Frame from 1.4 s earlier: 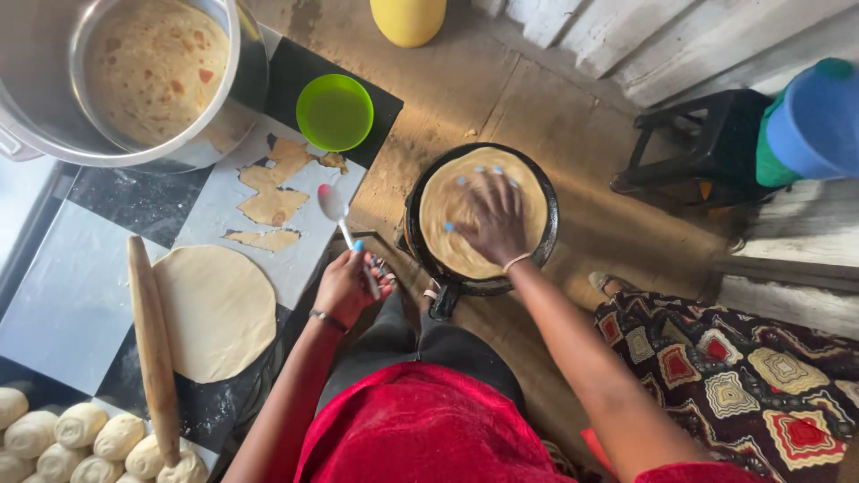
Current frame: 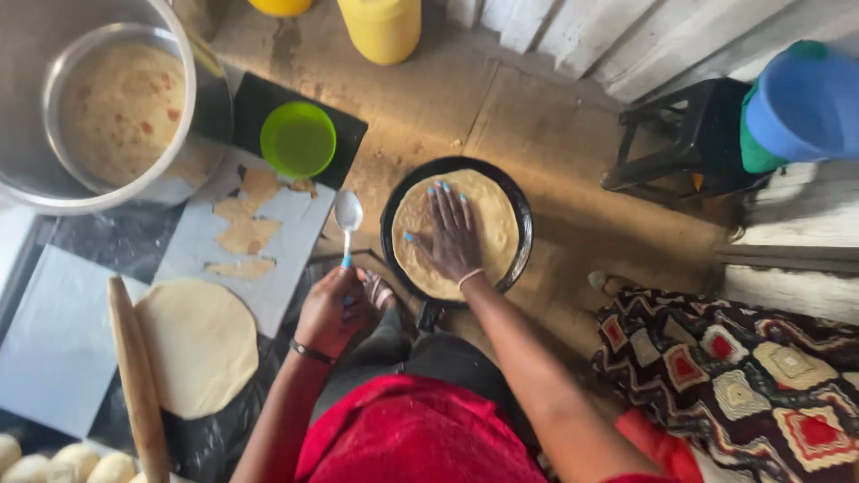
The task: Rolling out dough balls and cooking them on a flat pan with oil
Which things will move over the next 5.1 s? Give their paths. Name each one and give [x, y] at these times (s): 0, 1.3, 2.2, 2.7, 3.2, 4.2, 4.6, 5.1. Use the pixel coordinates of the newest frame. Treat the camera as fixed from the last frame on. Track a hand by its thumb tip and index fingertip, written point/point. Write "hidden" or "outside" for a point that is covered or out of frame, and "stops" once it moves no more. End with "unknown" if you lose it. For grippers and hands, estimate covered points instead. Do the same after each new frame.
metal spoon: [348, 237] [473, 245] [575, 303] [534, 238] [424, 246] [548, 248] [345, 255] [280, 290]
cooked golden chapati: [456, 232] [410, 213] [469, 241] [454, 232] [416, 212] [458, 231] [452, 233] [459, 226]
left hand: [353, 262]/[368, 274] [367, 192]/[412, 196] [493, 282]/[499, 222] [471, 260]/[486, 216] [380, 187]/[414, 187] [498, 260]/[497, 211] [373, 273]/[388, 272] [298, 316]/[316, 315]
right hand: [409, 235]/[432, 192] [470, 285]/[475, 267] [574, 347]/[568, 321] [534, 282]/[536, 274] [418, 294]/[434, 277] [561, 283]/[551, 282] [399, 272]/[402, 277] [418, 252]/[422, 211]

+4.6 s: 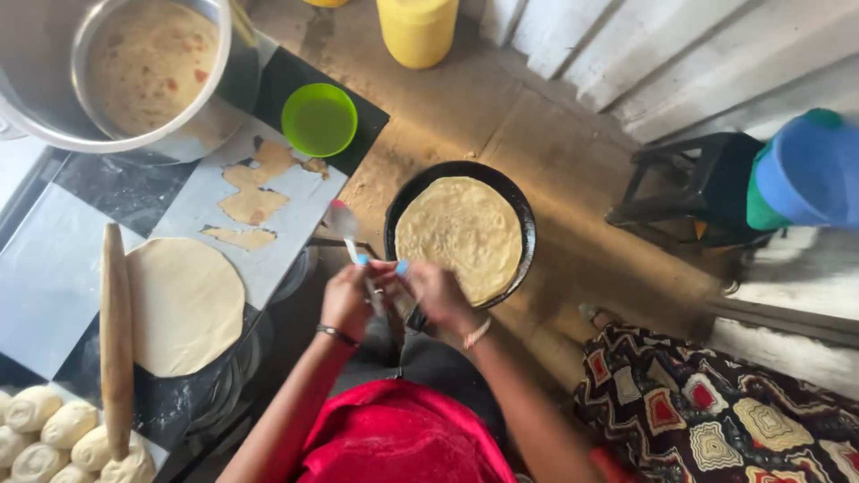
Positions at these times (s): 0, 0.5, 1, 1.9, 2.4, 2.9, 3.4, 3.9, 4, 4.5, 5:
metal spoon: [349, 241] [278, 265] [399, 219] [442, 253] [497, 287] [392, 176] [240, 16] [210, 40] [204, 60] [219, 77] [226, 61]
cooked golden chapati: [459, 237] [467, 233] [468, 241] [416, 213] [456, 235] [398, 209] [129, 27] [168, 67] [158, 63] [145, 59] [143, 56]
left hand: [373, 264]/[388, 265] [291, 293]/[310, 296] [412, 242]/[419, 237] [376, 182]/[420, 195] [306, 243]/[370, 225] [99, 377]/[135, 341] [29, 419]/[66, 380] [23, 445]/[48, 409] [35, 457]/[56, 422] [19, 447]/[40, 415] [41, 443]/[64, 412]
right hand: [400, 267]/[402, 273] [421, 252]/[432, 212] [421, 242]/[416, 248] [431, 297]/[445, 297] [521, 257]/[527, 276] [455, 214]/[501, 241] [231, 12]/[268, 4] [233, 20]/[244, 24] [236, 38]/[247, 46] [242, 42]/[238, 45] [282, 50]/[258, 44]

